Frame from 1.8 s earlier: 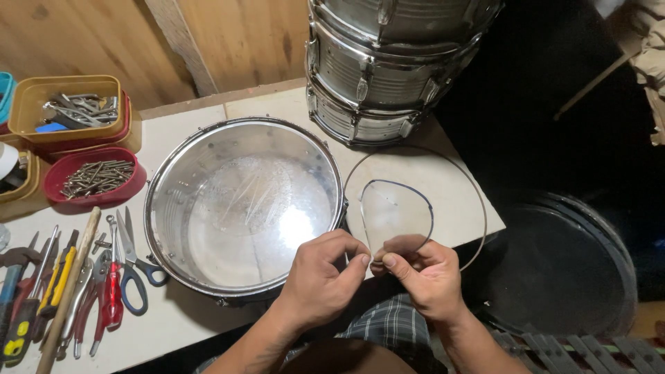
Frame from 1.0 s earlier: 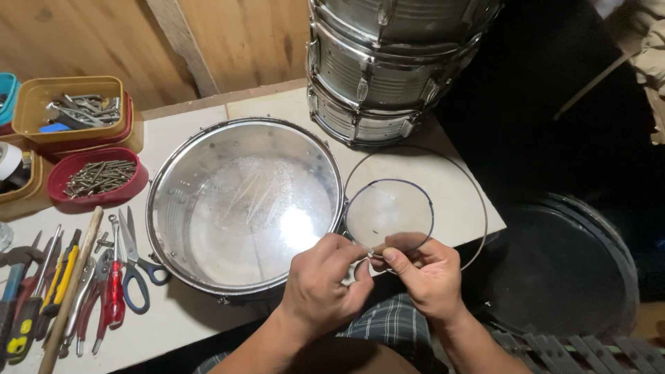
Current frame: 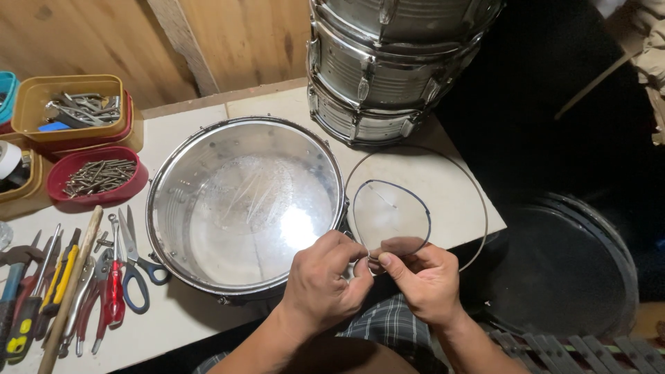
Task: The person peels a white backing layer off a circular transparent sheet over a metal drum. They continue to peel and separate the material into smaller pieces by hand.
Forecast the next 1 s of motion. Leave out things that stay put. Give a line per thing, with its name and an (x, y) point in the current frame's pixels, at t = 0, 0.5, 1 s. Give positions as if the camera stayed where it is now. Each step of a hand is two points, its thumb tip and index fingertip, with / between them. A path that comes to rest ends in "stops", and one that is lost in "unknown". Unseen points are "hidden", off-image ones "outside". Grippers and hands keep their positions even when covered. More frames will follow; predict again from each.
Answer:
left hand: (364, 257)/(366, 254) (366, 257)/(358, 259) (355, 259)/(349, 257)

